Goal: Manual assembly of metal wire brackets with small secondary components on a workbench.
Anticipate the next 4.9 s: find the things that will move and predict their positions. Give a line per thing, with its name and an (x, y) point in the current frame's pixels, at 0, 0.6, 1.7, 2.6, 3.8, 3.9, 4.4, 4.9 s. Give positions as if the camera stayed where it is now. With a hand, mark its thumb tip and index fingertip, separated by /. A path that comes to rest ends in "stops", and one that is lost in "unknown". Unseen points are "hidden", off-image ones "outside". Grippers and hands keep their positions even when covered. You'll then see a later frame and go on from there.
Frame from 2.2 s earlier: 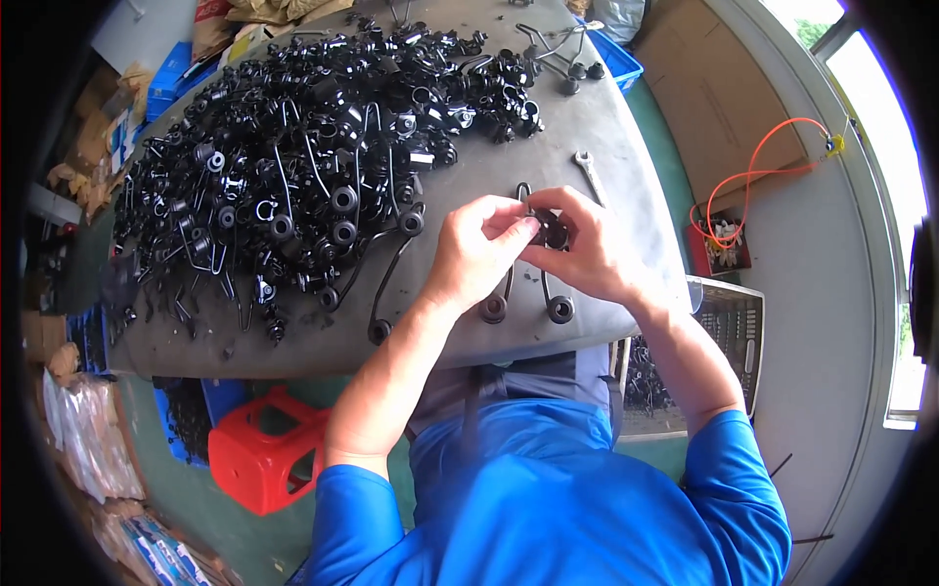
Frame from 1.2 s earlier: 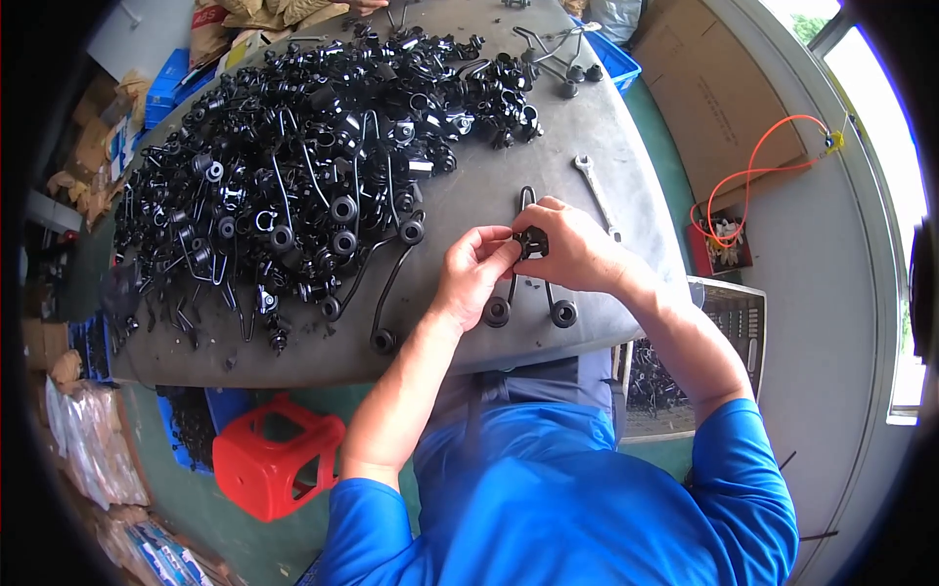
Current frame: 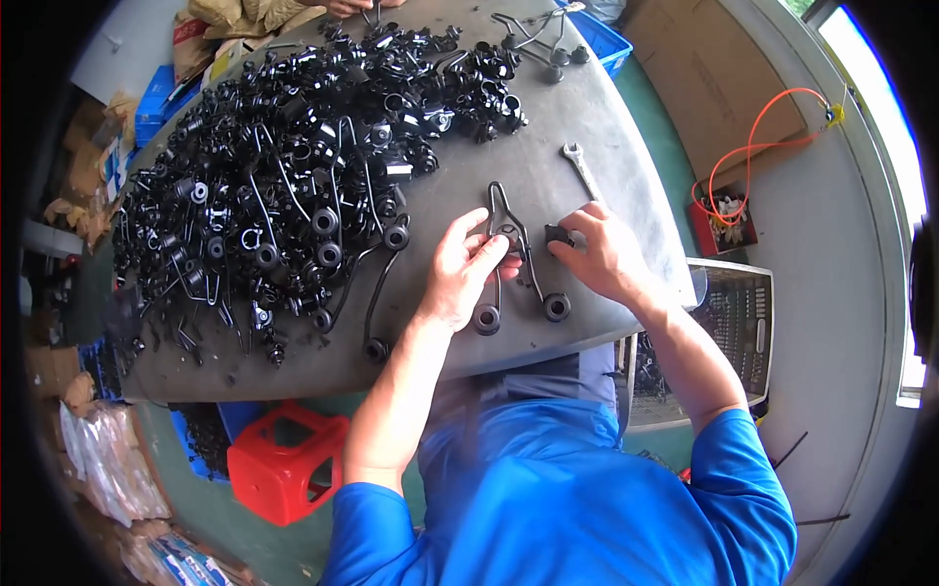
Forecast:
silver open-ended wrench: (587, 180) (587, 180) (587, 180) (587, 180) (587, 180) (587, 180) (587, 180) (574, 202)
left hand: (496, 239)/(485, 214) (495, 245)/(481, 214) (485, 208)/(500, 217) (468, 209)/(511, 221) (486, 212)/(513, 224) (486, 211)/(512, 224) (488, 206)/(510, 208) (475, 205)/(489, 206)
right hand: (563, 243)/(566, 226) (531, 244)/(534, 237) (546, 236)/(547, 224) (559, 250)/(562, 241) (540, 238)/(549, 264) (537, 236)/(545, 264) (545, 229)/(554, 248) (591, 231)/(590, 213)

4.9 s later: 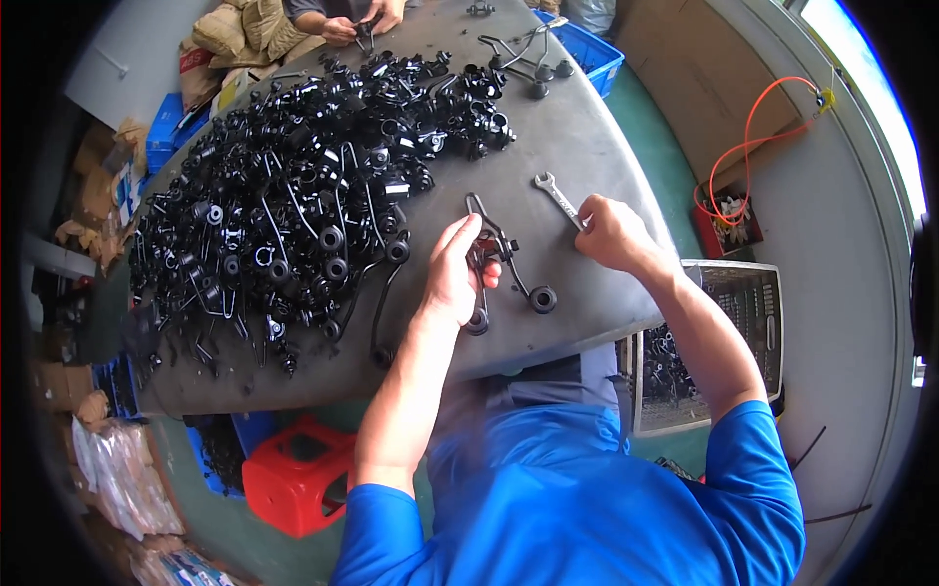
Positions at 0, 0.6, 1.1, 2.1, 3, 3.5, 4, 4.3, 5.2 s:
black wire bracket with two rollers: (496, 264) (454, 230) (455, 230) (531, 258) (532, 205) (759, 264) hidden hidden hidden
black metal clamp: (486, 251) (457, 230) (463, 233) (535, 285) (543, 245) (769, 269) hidden hidden hidden
silver open-ended wrench: (568, 209) (555, 222) (499, 223) (577, 239) (516, 224) (496, 220) (496, 220) (496, 220) (536, 206)
black wire bracket with two rollers: (361, 207) (361, 207) (361, 207) (361, 207) hidden hidden (347, 204) (305, 181) (469, 253)
left hand: (471, 216)/(485, 217) (430, 220)/(428, 196) (426, 213)/(437, 199) (554, 305)/(534, 255) (570, 249)/(539, 185) (370, 196)/(344, 163) (344, 198)/(335, 172) (303, 170)/(288, 152) (446, 184)/(448, 155)
right hand: (586, 236)/(585, 219) (579, 245)/(584, 239) (514, 258)/(514, 246) (563, 178)/(553, 169) (550, 295)/(555, 255) (754, 273)/(754, 269) (712, 365)/(708, 369) (743, 324)/(744, 322) (553, 224)/(553, 207)

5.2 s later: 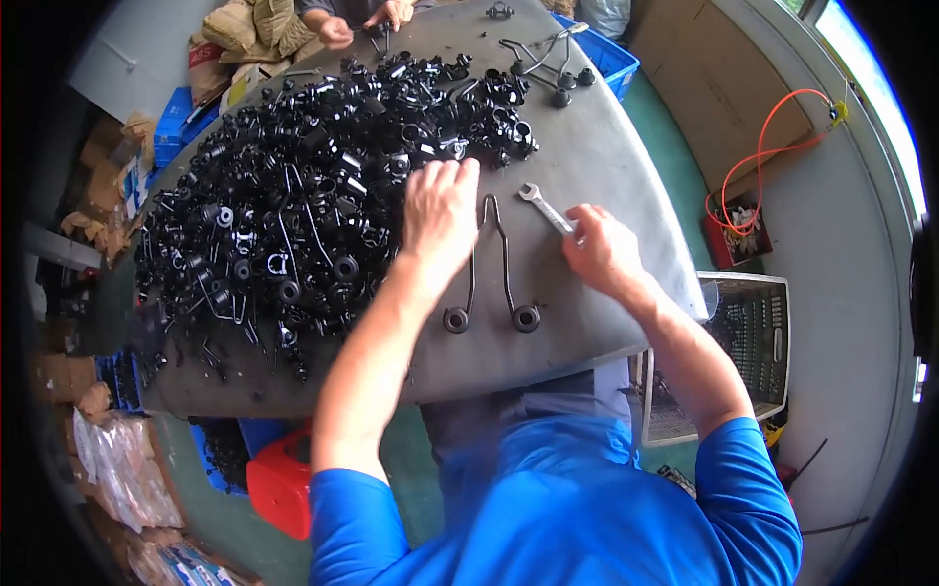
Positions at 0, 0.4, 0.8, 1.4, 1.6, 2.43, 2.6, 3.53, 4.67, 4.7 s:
silver open-ended wrench: (556, 218) (614, 216) stops
black wire bracket with two rollers: (490, 268) (490, 268) (490, 268) (490, 268) (490, 268) (490, 268) (490, 268) (490, 268) (534, 289) (538, 290)
black metal clamp: hidden hidden (599, 270) (583, 261) (575, 252) (565, 254) (563, 253) (560, 252) (548, 271) (550, 272)
left hand: (466, 193)/(469, 164) (517, 201)/(520, 163) (572, 257)/(551, 209) (578, 245)/(570, 234) (573, 250)/(567, 225) (558, 240)/(552, 221) (555, 238)/(547, 220) (555, 238)/(544, 219) (519, 291)/(511, 258) (523, 293)/(516, 258)
right hand: (573, 237)/(573, 220) (618, 234)/(617, 224) (600, 239)/(588, 240) (585, 266)/(590, 242) (600, 239)/(590, 245) (589, 247)/(581, 245) (588, 245)/(578, 246) (585, 253)/(582, 249) (559, 284)/(549, 257) (561, 283)/(550, 255)

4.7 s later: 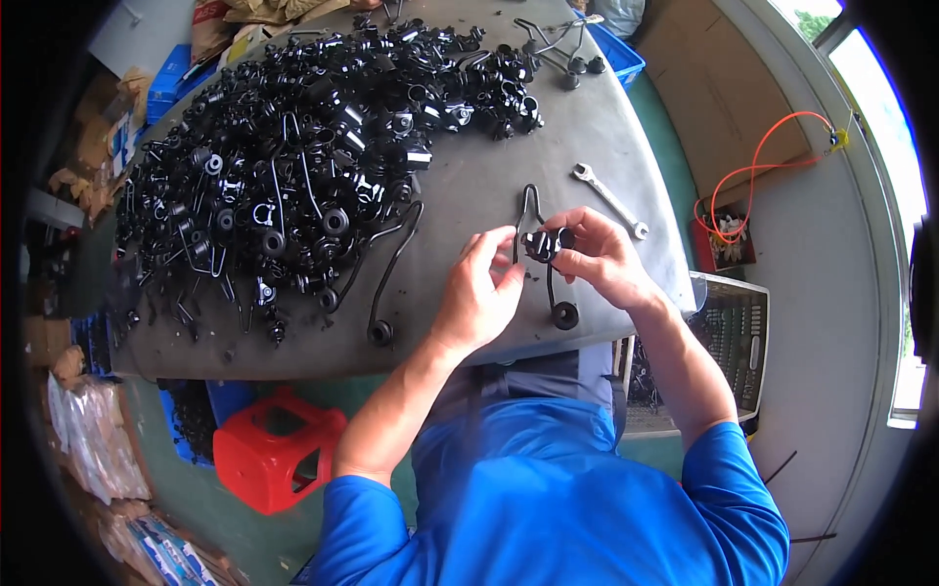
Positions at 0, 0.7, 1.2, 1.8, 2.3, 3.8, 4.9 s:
black metal clamp: (546, 245) (543, 216) (530, 254) (531, 245) (528, 245) (511, 243) (507, 247)
left hand: (515, 265)/(510, 229) (516, 218)/(522, 204) (508, 255)/(509, 226) (531, 241)/(518, 216) (518, 242)/(515, 218) (499, 241)/(495, 217) (489, 206)/(507, 217)
right hand: (556, 256)/(547, 228) (529, 243)/(531, 205) (525, 267)/(525, 235) (581, 242)/(585, 223) (576, 246)/(573, 232) (542, 242)/(531, 214) (536, 263)/(537, 244)

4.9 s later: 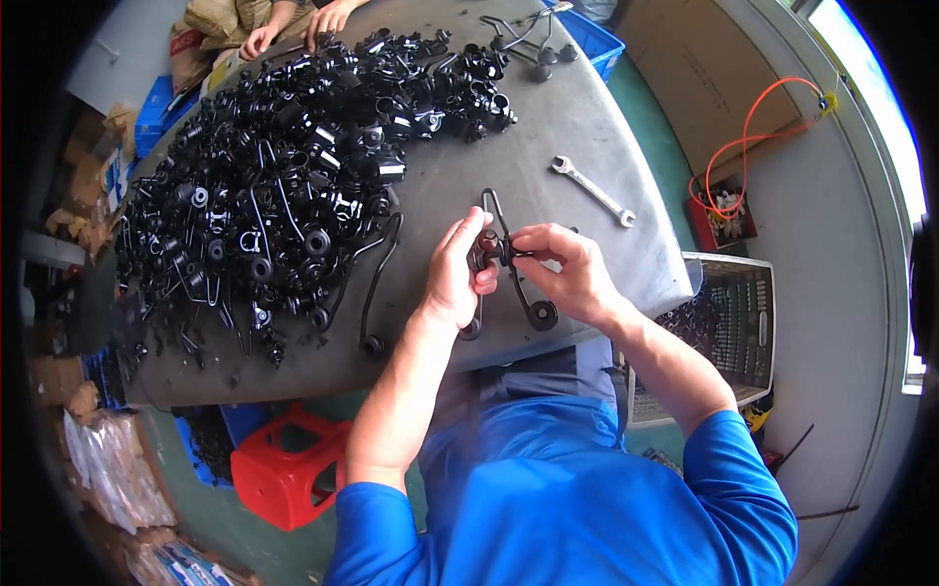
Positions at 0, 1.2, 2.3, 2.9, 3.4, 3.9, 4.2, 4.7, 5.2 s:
black wire bracket with two rollers: (500, 267) (511, 271) (479, 263) (481, 266) (486, 263) (485, 264) (485, 264) (487, 261) (493, 258)
black metal clamp: (490, 249) (498, 253) (462, 249) (462, 262) (468, 257) (469, 258) (469, 257) (471, 254) (482, 262)
left hand: (468, 210)/(488, 218) (474, 213)/(514, 223) (423, 212)/(467, 216) (442, 226)/(471, 230) (449, 222)/(473, 229) (450, 222)/(473, 230) (451, 223)/(473, 230) (452, 221)/(473, 227) (469, 224)/(484, 223)
right hand: (520, 263)/(519, 244) (576, 237)/(575, 228) (499, 294)/(500, 278) (490, 259)/(501, 255) (505, 265)/(500, 250) (500, 251)/(508, 259) (496, 246)/(505, 267) (500, 236)/(507, 259) (509, 248)/(516, 263)

